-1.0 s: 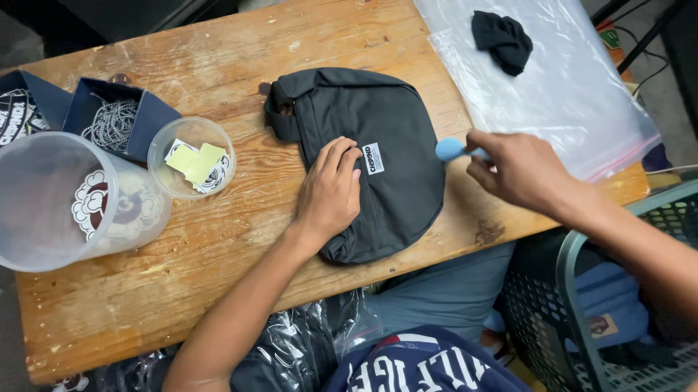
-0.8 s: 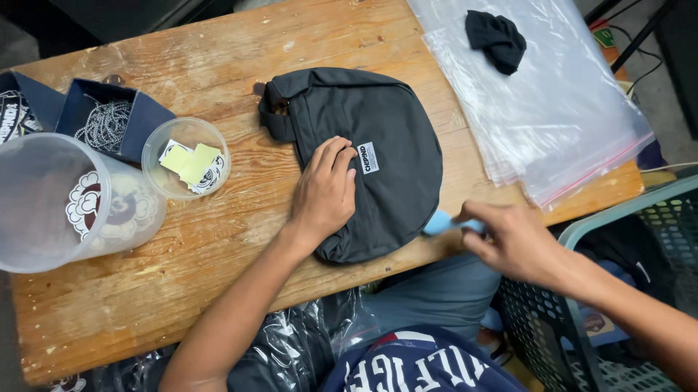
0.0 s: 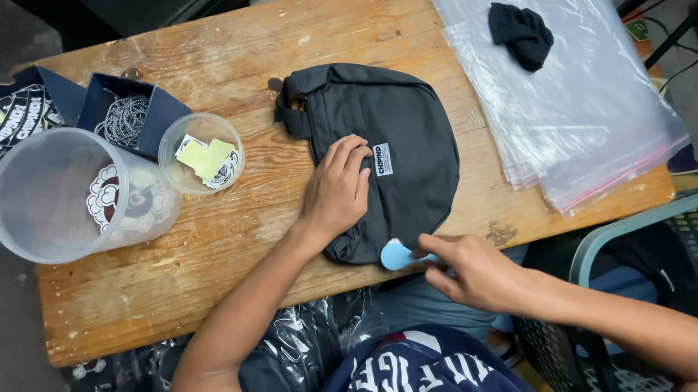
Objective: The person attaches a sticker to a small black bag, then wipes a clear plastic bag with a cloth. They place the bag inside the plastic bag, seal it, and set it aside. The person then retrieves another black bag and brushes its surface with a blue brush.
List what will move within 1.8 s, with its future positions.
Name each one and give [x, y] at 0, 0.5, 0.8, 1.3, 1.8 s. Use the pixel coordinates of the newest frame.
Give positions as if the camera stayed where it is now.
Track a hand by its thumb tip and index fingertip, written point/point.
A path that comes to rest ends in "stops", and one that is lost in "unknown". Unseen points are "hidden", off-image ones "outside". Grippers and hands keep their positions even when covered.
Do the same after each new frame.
blue brush: [408, 256] [373, 268] [361, 230] [491, 145] [502, 152]
left hand: [365, 168]/[370, 155] [340, 172]/[372, 154] [333, 168]/[367, 147] [379, 194]/[375, 149] [456, 207]/[437, 198]
right hand: [436, 268]/[420, 259] [397, 272]/[383, 264] [382, 249]/[368, 231] [503, 163]/[504, 163] [514, 165]/[512, 152]

